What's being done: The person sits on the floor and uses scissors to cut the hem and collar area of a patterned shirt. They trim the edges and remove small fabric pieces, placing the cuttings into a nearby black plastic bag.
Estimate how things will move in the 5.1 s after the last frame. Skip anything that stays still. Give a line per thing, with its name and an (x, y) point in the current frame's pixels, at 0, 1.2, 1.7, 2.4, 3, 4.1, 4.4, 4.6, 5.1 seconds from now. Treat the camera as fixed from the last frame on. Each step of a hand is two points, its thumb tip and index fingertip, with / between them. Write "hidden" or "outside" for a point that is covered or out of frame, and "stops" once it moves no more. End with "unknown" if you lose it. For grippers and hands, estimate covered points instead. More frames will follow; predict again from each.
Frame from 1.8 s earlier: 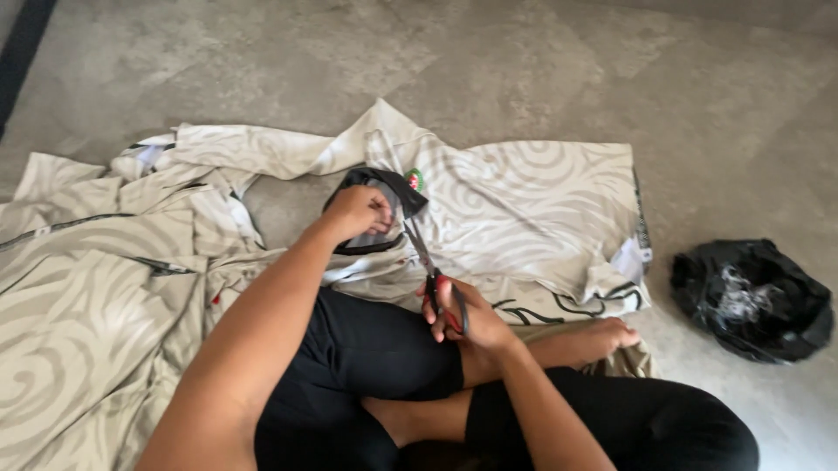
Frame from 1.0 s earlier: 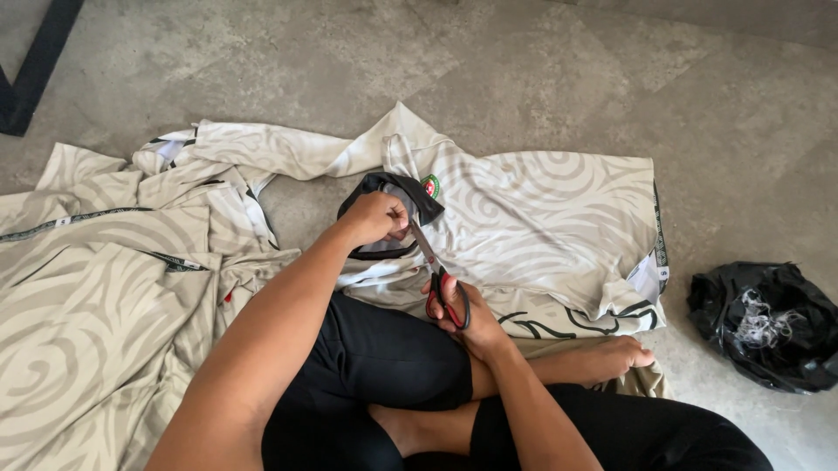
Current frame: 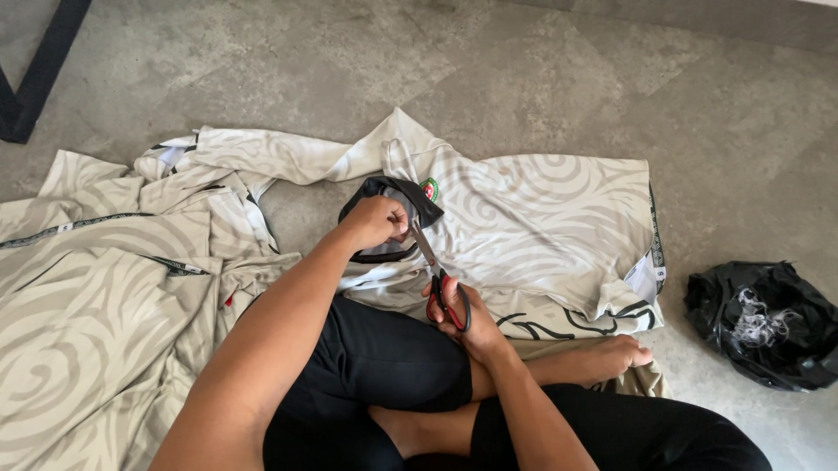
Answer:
red and black scissors: (437, 272) (441, 274) (440, 283) (435, 277) (435, 277) (449, 275) (527, 272) (699, 291) (824, 354)
left hand: (407, 228)/(404, 229) (409, 236)/(405, 237) (409, 234)/(405, 238) (403, 233)/(402, 233) (403, 235)/(402, 235) (411, 223)/(410, 223) (471, 221)/(473, 215) (621, 251)/(622, 243) (778, 311)/(773, 306)
right hand: (452, 272)/(423, 292) (454, 274)/(426, 294) (446, 280)/(425, 310) (446, 270)/(424, 313) (446, 271)/(425, 312) (460, 273)/(431, 296) (535, 270)/(505, 282) (720, 293)/(665, 289) outside/(798, 328)

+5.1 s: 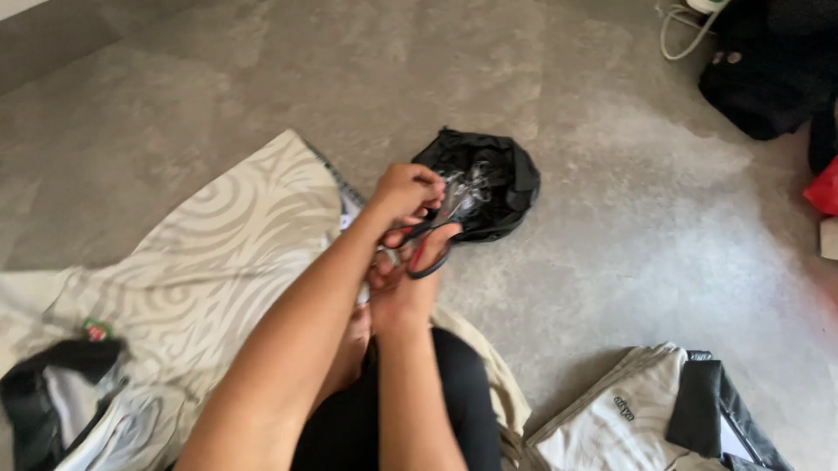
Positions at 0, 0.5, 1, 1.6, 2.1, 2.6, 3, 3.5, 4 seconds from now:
red and black scissors: (428, 232) (427, 251) (295, 270) (147, 385) (111, 417) (108, 421) (108, 424) (97, 423) (100, 421)
left hand: (440, 189)/(441, 184) (434, 186)/(443, 149) (237, 276)/(245, 251) (64, 413)/(62, 398) (92, 384)/(81, 368) (64, 384)/(71, 384) (61, 383)/(72, 383) (62, 388)/(70, 389) (58, 393)/(66, 395)
right hand: (457, 225)/(409, 221) (444, 254)/(405, 238) (253, 283)/(270, 271) (127, 432)/(137, 395) (99, 431)/(117, 435) (100, 430)/(116, 443) (101, 432)/(118, 446) (89, 431)/(108, 444) (91, 431)/(108, 442)

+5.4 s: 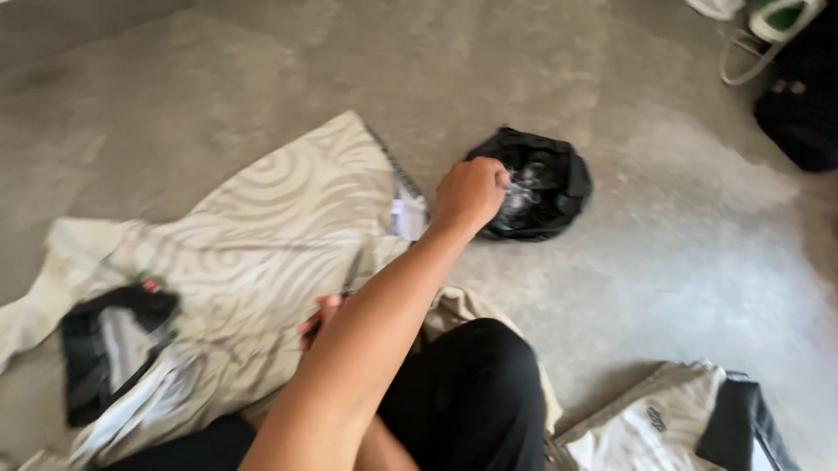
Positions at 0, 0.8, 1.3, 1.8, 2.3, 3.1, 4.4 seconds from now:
red and black scissors: hidden (278, 312) (169, 318) (138, 303) (160, 289) (164, 286) (120, 382)
cream patterned shirt with black collar: (242, 268) (242, 268) (250, 275) (246, 277) (241, 280) (241, 277) (241, 291)
left hand: (496, 184)/(506, 185) (142, 300)/(147, 285) (100, 327)/(91, 299) (83, 308)/(90, 306) (74, 322)/(55, 322) (105, 320)/(91, 329) (87, 316)/(78, 313)
right hand: (385, 287)/(377, 289) (251, 335)/(263, 315) (154, 349)/(167, 313) (116, 322)/(124, 295) (127, 323)/(145, 299) (127, 321)/(144, 300) (110, 385)/(120, 402)

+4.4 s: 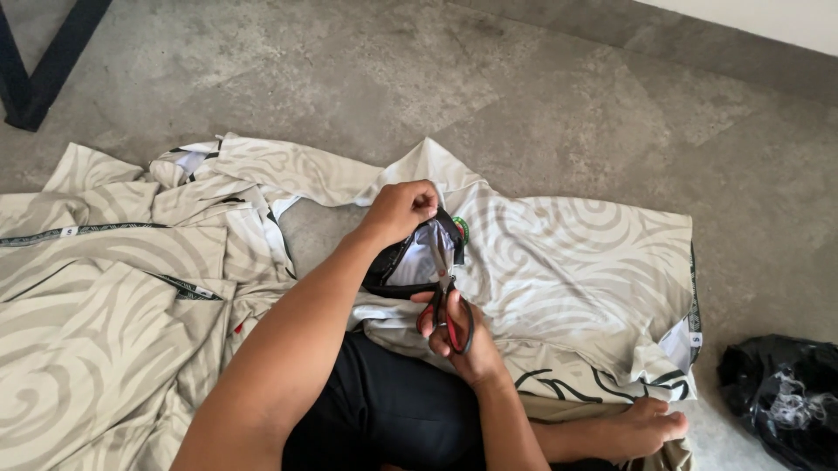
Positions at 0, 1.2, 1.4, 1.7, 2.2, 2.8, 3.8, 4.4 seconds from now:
right hand: (454, 289)/(419, 294) (471, 281)/(433, 285) (467, 282)/(427, 288) (457, 279)/(417, 288) (453, 274)/(416, 283) (454, 275)/(420, 286) (460, 279)/(419, 288) (452, 274)/(415, 284)

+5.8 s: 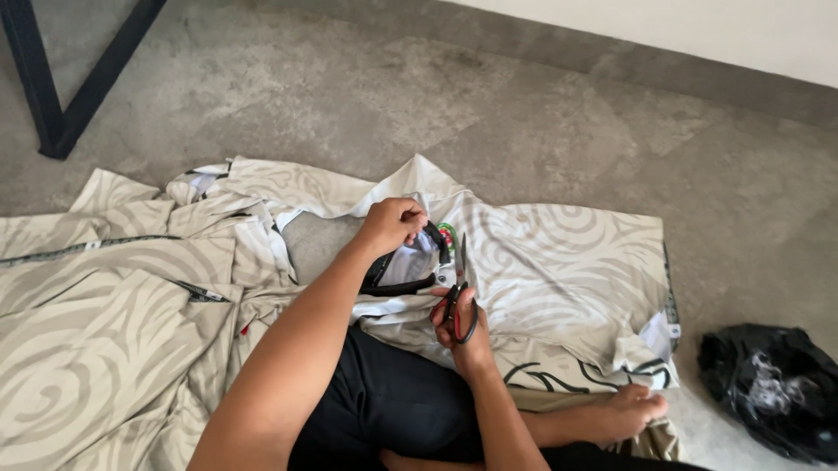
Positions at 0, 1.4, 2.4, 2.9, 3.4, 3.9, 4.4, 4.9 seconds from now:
red and black scissors: (461, 287) outside (521, 337) (510, 343) (526, 320) (523, 298) (530, 303) (548, 311)
cream patterned shirt with black collar: (504, 277) (514, 268) (514, 268) (514, 271) (528, 276) (539, 277) (543, 280) (546, 276)
left hand: (423, 221)/(425, 223) (816, 388)/(828, 396) (469, 258)/(470, 261) (414, 278)/(413, 264) (458, 288)/(475, 283) (460, 290)/(457, 287) (438, 284)/(417, 246) (441, 258)/(427, 238)
right hand: (473, 287)/(433, 291) outside/(831, 440) (523, 363)/(530, 335) (492, 359)/(503, 341) (492, 327)/(506, 317) (490, 308)/(511, 296) (496, 311)/(517, 299) (508, 308)/(530, 303)

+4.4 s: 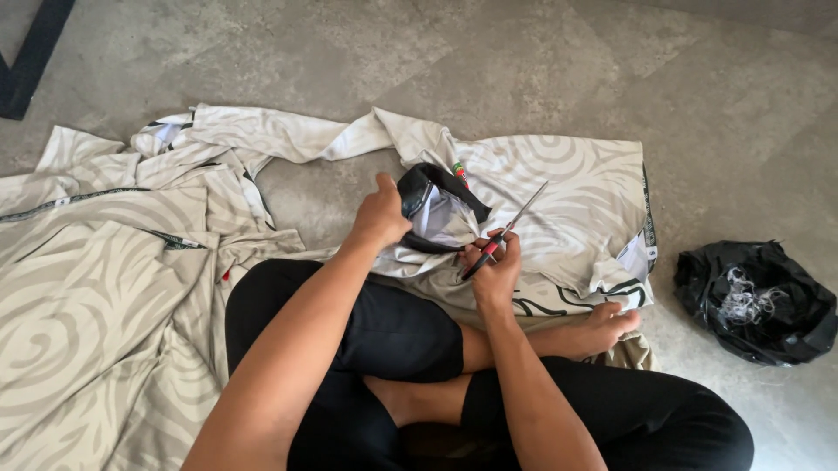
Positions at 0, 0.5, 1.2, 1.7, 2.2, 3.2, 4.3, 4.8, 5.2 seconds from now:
red and black scissors: (501, 235) (519, 241) (522, 240) (521, 238) (517, 239) (502, 257) (476, 273) stops
left hand: (410, 223)/(386, 187) (412, 197)/(397, 179) (407, 217)/(405, 185) (469, 241)/(469, 232) (466, 236)/(461, 231) (458, 221)/(455, 217) (457, 216)/(456, 212) (456, 215)/(455, 210) (453, 211)/(451, 208)
right hand: (469, 245)/(490, 233) (479, 241)/(501, 236) (481, 245)/(506, 235) (479, 242)/(503, 238) (476, 242)/(500, 234) (493, 251)/(486, 248) (483, 276)/(455, 288) (492, 274)/(455, 286) (491, 274)/(458, 290)

